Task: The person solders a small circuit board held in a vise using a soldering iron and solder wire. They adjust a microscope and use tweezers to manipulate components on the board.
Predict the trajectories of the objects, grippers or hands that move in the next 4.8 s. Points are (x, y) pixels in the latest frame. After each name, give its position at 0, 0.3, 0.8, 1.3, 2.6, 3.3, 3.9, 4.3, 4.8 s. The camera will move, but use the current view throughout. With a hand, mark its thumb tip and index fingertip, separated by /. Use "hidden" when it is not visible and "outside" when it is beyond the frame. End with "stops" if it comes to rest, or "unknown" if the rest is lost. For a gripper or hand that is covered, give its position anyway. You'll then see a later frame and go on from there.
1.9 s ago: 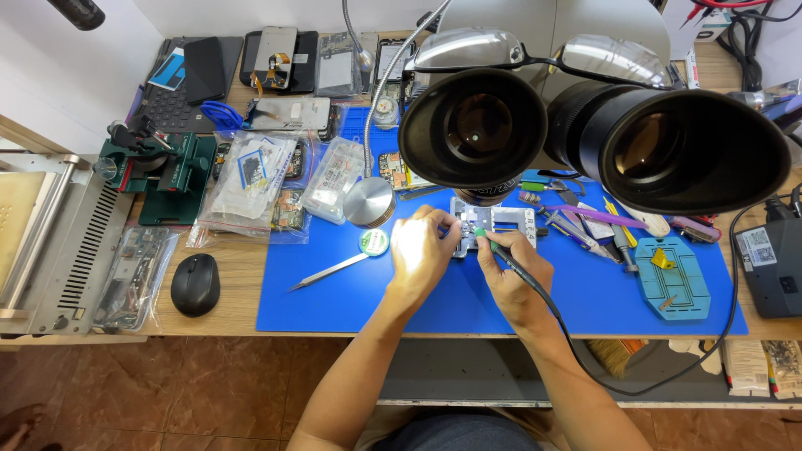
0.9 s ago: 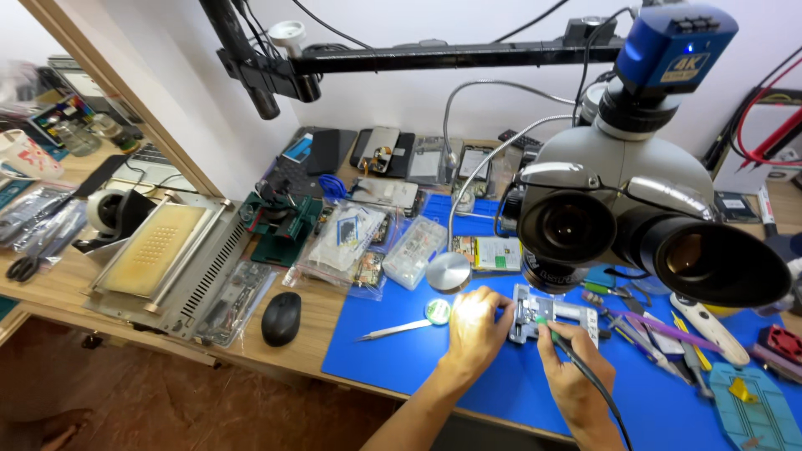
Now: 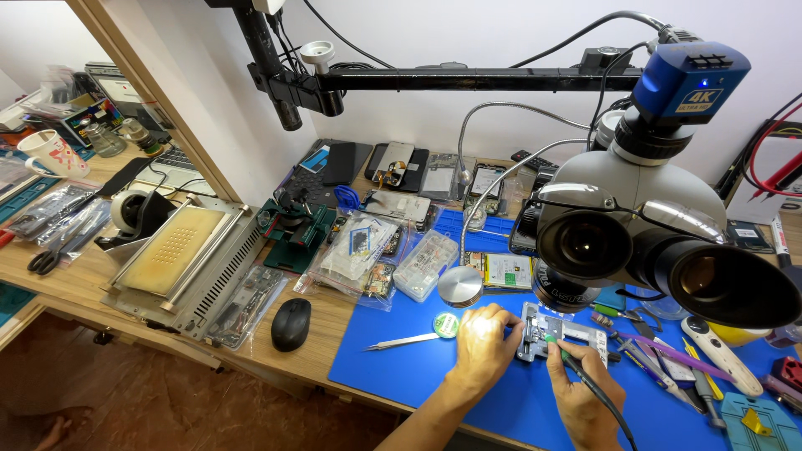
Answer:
soldering iron with green and black handle: (574, 365) (575, 364) (600, 368) (634, 386) (593, 358) (606, 352) (597, 359) stops
left hand: (522, 323)/(514, 328) (521, 324)/(514, 328) (522, 322)/(515, 325) (532, 335)/(530, 331) (526, 324)/(521, 320) stops
right hand: (551, 349)/(562, 343) (553, 349)/(563, 344) (580, 352)/(591, 349) (615, 370)/(615, 362) (576, 349)/(575, 338) (587, 345)/(585, 338) (575, 346)/(576, 337) stops

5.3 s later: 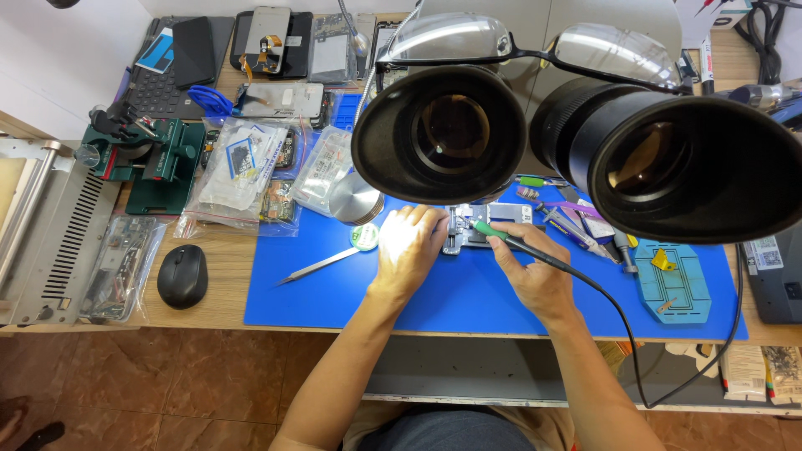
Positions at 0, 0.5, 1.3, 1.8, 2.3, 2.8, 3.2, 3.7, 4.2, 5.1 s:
soldering iron with green and black handle: (513, 241) (515, 239) (513, 237) (512, 235) (512, 235) (513, 236) (514, 236) (514, 236) (517, 236) (540, 237)
left hand: (446, 217)/(443, 217) (444, 216)/(441, 216) (444, 216)/(442, 216) (444, 215)/(441, 215) (443, 216)/(440, 216) (444, 216)/(441, 216) (444, 217)/(441, 217) (444, 217)/(440, 217) (443, 217)/(440, 218) (343, 259)/(337, 245)
right hand: (493, 234)/(491, 226) (492, 232)/(493, 224) (492, 230)/(490, 223) (490, 231)/(491, 221) (492, 231)/(491, 220) (494, 231)/(492, 222) (493, 232)/(492, 223) (494, 233)/(492, 224) (497, 232)/(495, 223) (523, 228)/(520, 221)

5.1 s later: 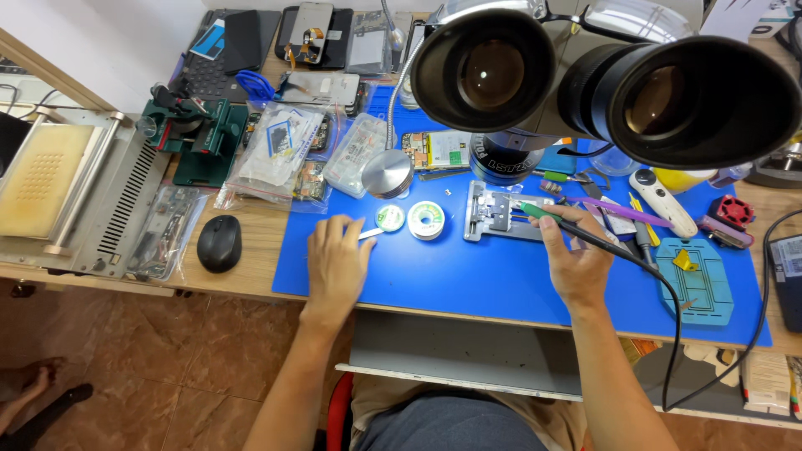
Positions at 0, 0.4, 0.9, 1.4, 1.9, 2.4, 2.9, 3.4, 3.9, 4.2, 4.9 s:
soldering iron with green and black handle: (560, 223) (552, 224) (550, 226) (544, 225) (543, 224) stops
metal tweezers: (357, 237) (364, 249) (428, 211) (446, 180) stops
left hand: (369, 237)/(364, 223) (364, 269)/(369, 259) (439, 211)/(416, 199) (450, 181)/(455, 176) stops
right hand: (544, 213)/(541, 208) (537, 216)/(534, 210) (529, 218)/(527, 210) (518, 218)/(518, 210) stops

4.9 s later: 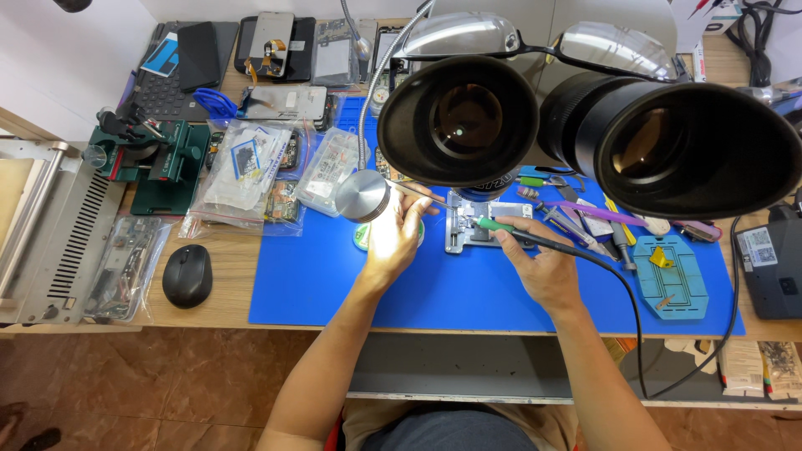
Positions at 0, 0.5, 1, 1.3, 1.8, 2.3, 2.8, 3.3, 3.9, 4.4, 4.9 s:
soldering iron with green and black handle: (518, 233) (533, 229) (530, 230) (529, 233) (533, 231) (522, 239) (509, 251) (514, 266) (534, 252) (556, 244) (549, 243)
metal tweezers: (420, 194) (419, 194) (419, 200) (417, 201) (412, 204) (386, 232) (388, 229) (398, 226) (425, 209) (426, 201) (425, 199)
gray metal vise with small circuit board: (487, 224) (487, 224) (487, 224) (487, 224) (487, 224) (482, 225) (473, 240) (474, 247) stops
left hand: (426, 198)/(429, 192) (425, 198)/(428, 191) (420, 199)/(426, 199) (420, 201)/(426, 199) (416, 203)/(427, 201) (407, 232)/(415, 221) (414, 225)/(416, 219) (418, 225)/(420, 216) (438, 212)/(438, 202) (446, 205)/(448, 201) (445, 203)/(448, 200)
right hand: (497, 228)/(495, 219) (515, 224)/(512, 215) (516, 230)/(511, 220) (514, 231)/(510, 220) (522, 229)/(518, 208) (490, 252)/(497, 206) (470, 267)/(498, 230) (465, 286)/(502, 246) (519, 251)/(520, 225) (548, 234)/(535, 220) (542, 234)/(528, 222)

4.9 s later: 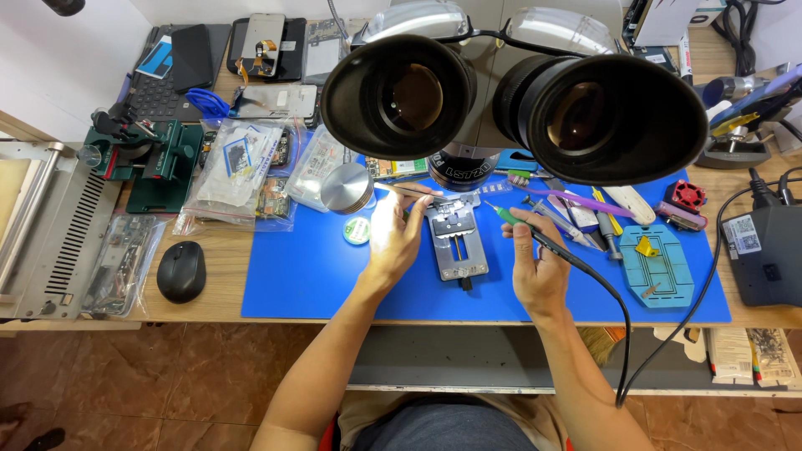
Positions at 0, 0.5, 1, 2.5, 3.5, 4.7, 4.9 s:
soldering iron with green and black handle: (530, 232) (529, 232) (528, 232) (527, 239) (524, 238) (509, 229) (508, 228)
metal tweezers: (407, 190) (407, 190) (398, 246) (403, 272) stops
left hand: (429, 195)/(432, 192) (423, 195)/(427, 189) (404, 245)/(407, 222) (404, 235)/(401, 224) (447, 195)/(446, 193) (449, 195)/(434, 197) (449, 194)/(434, 198)
right hand: (522, 223)/(509, 212) (520, 226)/(507, 214) (518, 226)/(505, 214) (514, 227)/(504, 215) (512, 228)/(504, 215) (494, 220)/(488, 209) (491, 221)/(487, 209)

